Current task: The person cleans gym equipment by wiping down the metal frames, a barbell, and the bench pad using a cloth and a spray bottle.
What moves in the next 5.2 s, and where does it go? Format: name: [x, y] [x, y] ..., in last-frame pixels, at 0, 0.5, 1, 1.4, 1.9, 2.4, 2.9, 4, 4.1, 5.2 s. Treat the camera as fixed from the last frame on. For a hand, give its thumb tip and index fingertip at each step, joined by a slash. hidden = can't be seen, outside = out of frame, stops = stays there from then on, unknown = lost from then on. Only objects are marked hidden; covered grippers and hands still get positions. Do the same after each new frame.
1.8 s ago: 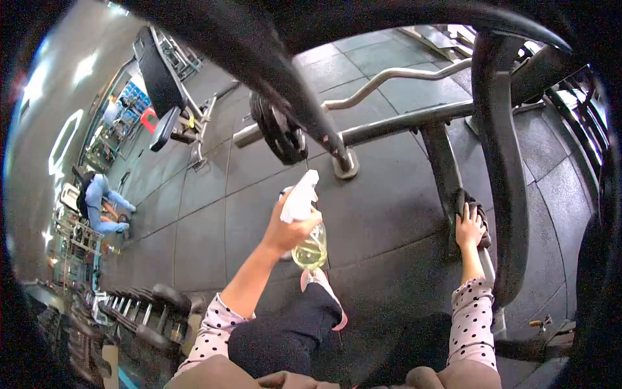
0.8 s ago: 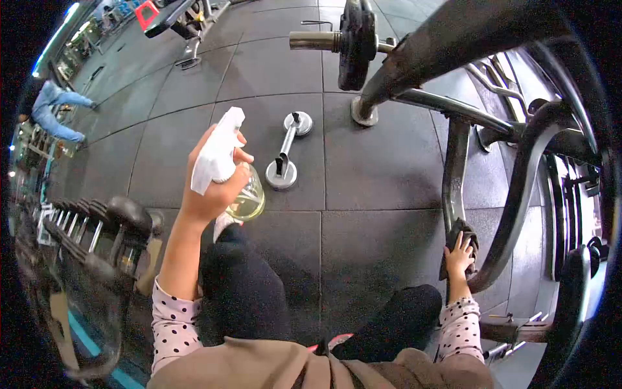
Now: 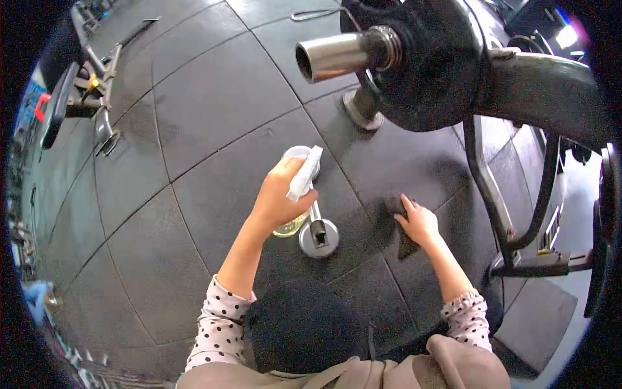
spray bottle with yellow liquid: [295, 199] [292, 180] [294, 168] [254, 162] [233, 159] [231, 158] [231, 155] [235, 160] [235, 160] outside
dark gray cleaning cloth: [400, 222] [364, 192] [365, 191] [361, 173] [342, 102] [346, 113] [340, 98] hidden hidden hidden
left hand: [310, 186]/[309, 168] [308, 177]/[308, 156] [309, 165]/[311, 143] [264, 161]/[257, 147] [237, 155]/[232, 145] [239, 154]/[231, 144] [238, 150]/[233, 142] [237, 157]/[233, 148] [237, 157]/[234, 147] [141, 367]/[110, 326]
right hand: [396, 218]/[405, 196] [342, 207]/[350, 182] [342, 206]/[352, 181] [365, 170]/[375, 157] [332, 110]/[337, 91] [343, 128]/[346, 107] [337, 108]/[339, 90] [364, 153]/[373, 142] [360, 153]/[370, 143] unknown

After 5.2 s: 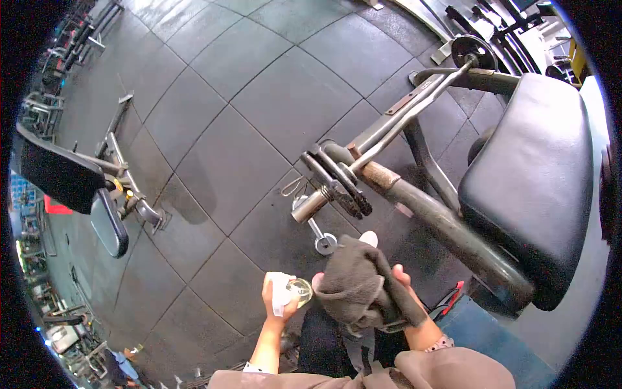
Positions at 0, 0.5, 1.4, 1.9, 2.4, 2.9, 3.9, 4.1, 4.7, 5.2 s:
spray bottle with yellow liquid: [291, 293] [311, 246] [229, 28] outside [352, 4] [366, 39] [366, 80] [370, 69] [381, 50] [378, 56]
dark gray cleaning cloth: [362, 284] [377, 280] [328, 195] [333, 181] [333, 182] [324, 191] [339, 177] [333, 188] [396, 105] [414, 91]
left hand: [293, 287]/[292, 281] [322, 247]/[315, 230] [231, 32]/[242, 22] [317, 6]/[334, 3] [353, 10]/[363, 11] [364, 42]/[372, 43] [372, 86]/[384, 88] [377, 74]/[382, 72] [383, 54]/[391, 50] [378, 61]/[386, 57]
right hand: [381, 267]/[362, 276] [410, 265]/[383, 270] [358, 195]/[347, 193] [358, 191]/[349, 187] [359, 199]/[349, 197] [349, 211]/[340, 207] [354, 185]/[362, 197] [330, 187]/[335, 213] [388, 108]/[401, 99] [407, 93]/[418, 88]

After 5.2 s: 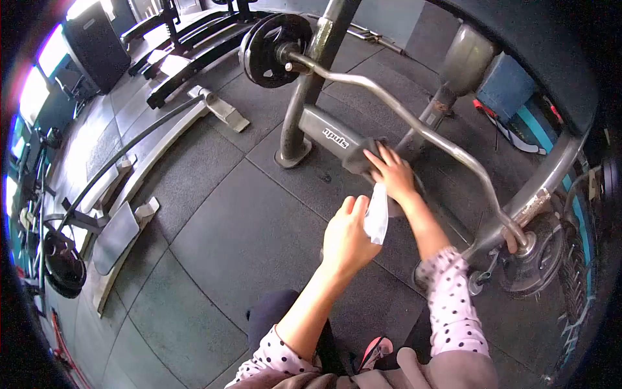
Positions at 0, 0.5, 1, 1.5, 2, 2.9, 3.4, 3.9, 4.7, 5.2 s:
spray bottle with yellow liquid: [363, 228] [344, 220] [363, 221] [344, 218] [368, 221] [381, 222] [386, 235] [378, 228] [376, 224] [381, 222]
dark gray cleaning cloth: [371, 159] [409, 201] [372, 157] [431, 215] [443, 223] [447, 220] [453, 220] [452, 227] [455, 224] [412, 193]
left hand: [378, 228]/[366, 209] [360, 218]/[344, 198] [372, 222]/[360, 203] [353, 220]/[343, 204] [374, 223]/[367, 210] [387, 223]/[379, 209] [395, 236]/[386, 214] [388, 230]/[379, 209] [383, 227]/[374, 208] [387, 224]/[379, 205]
right hand: [374, 172]/[368, 151] [411, 187]/[413, 167] [365, 148]/[368, 133] [436, 205]/[442, 191] [452, 214]/[457, 213] [443, 219]/[461, 209] [456, 207]/[442, 221] [456, 220]/[465, 222] [450, 223]/[464, 219] [412, 182]/[419, 168]

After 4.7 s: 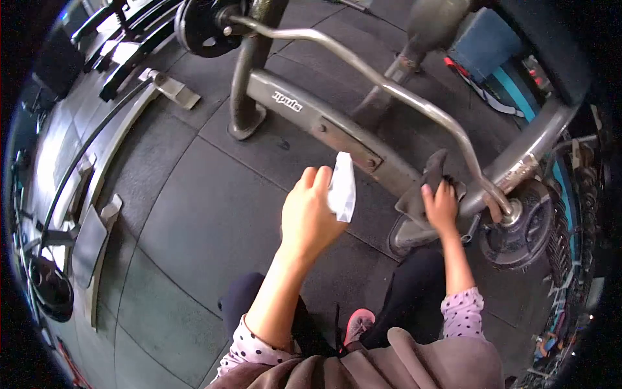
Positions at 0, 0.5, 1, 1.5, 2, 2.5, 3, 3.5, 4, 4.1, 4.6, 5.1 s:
spray bottle with yellow liquid: [332, 199] [340, 195] [305, 196] [310, 194] [285, 192] [290, 184] [176, 216] [186, 240] stops
dark gray cleaning cloth: [430, 189] [379, 156] [402, 173] [288, 96] [356, 129] [271, 94] [300, 109] [281, 97] [270, 98] [276, 97] [238, 100] [239, 121]
left hand: [342, 202]/[329, 181] [347, 198]/[336, 176] [318, 196]/[303, 174] [325, 192]/[308, 168] [301, 188]/[283, 167] [306, 179]/[286, 158] [177, 204]/[166, 200] [186, 230]/[178, 230] stops
right hand: [425, 188]/[439, 183] [377, 144]/[385, 128] [405, 178]/[412, 159] [277, 100]/[266, 77] [361, 142]/[358, 120] [266, 95]/[250, 78] [305, 115]/[293, 91] [275, 82]/[283, 69] [279, 103]/[259, 88] [288, 95]/[268, 87] [227, 110]/[229, 104] [230, 127]/[233, 122]

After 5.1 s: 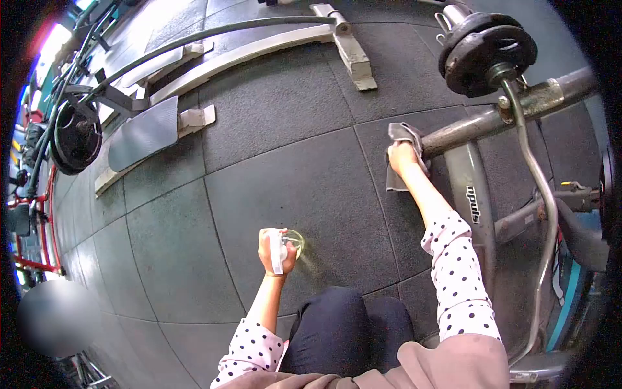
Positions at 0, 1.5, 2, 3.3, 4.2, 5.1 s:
spray bottle with yellow liquid: [284, 248] [284, 249] [284, 248] [329, 272] outside outside
dark gray cleaning cloth: [404, 154] [414, 188] [437, 277] [536, 229] [524, 350] [518, 360]
left hand: [290, 243]/[282, 232] [290, 242]/[278, 230] [287, 241]/[278, 227] [336, 264]/[327, 240] outside outside
right hand: [392, 153]/[397, 147] [416, 178]/[419, 171] [455, 277]/[453, 267] [542, 222]/[554, 204] [535, 344]/[547, 322] [510, 360]/[525, 357]

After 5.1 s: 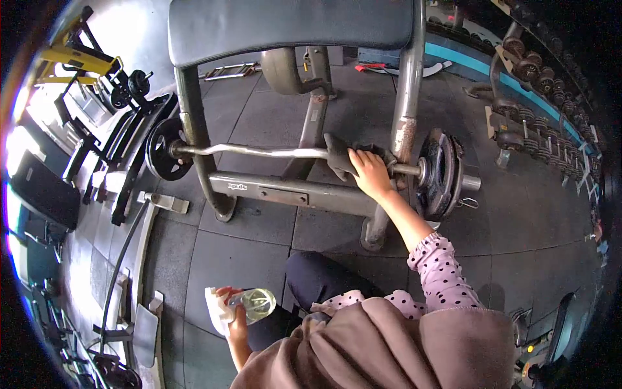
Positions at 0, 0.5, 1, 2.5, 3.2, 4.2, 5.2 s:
spray bottle with yellow liquid: [241, 307] [327, 259] [400, 248] [420, 243] [320, 240] [206, 269] [204, 128]
dark gray cleaning cloth: [355, 159] [459, 221] [522, 217] [473, 172] hidden [539, 212] [439, 86]
left hand: [241, 305]/[225, 288] [335, 260]/[336, 247] [412, 247]/[410, 230] [425, 249]/[429, 223] [333, 244]/[326, 226] [208, 268]/[200, 250] [206, 119]/[200, 106]
right hand: [354, 168]/[352, 151] [464, 208]/[445, 198] [526, 215]/[517, 205] [458, 178]/[461, 163] [463, 163]/[460, 167] [560, 217]/[550, 188] [421, 85]/[457, 75]

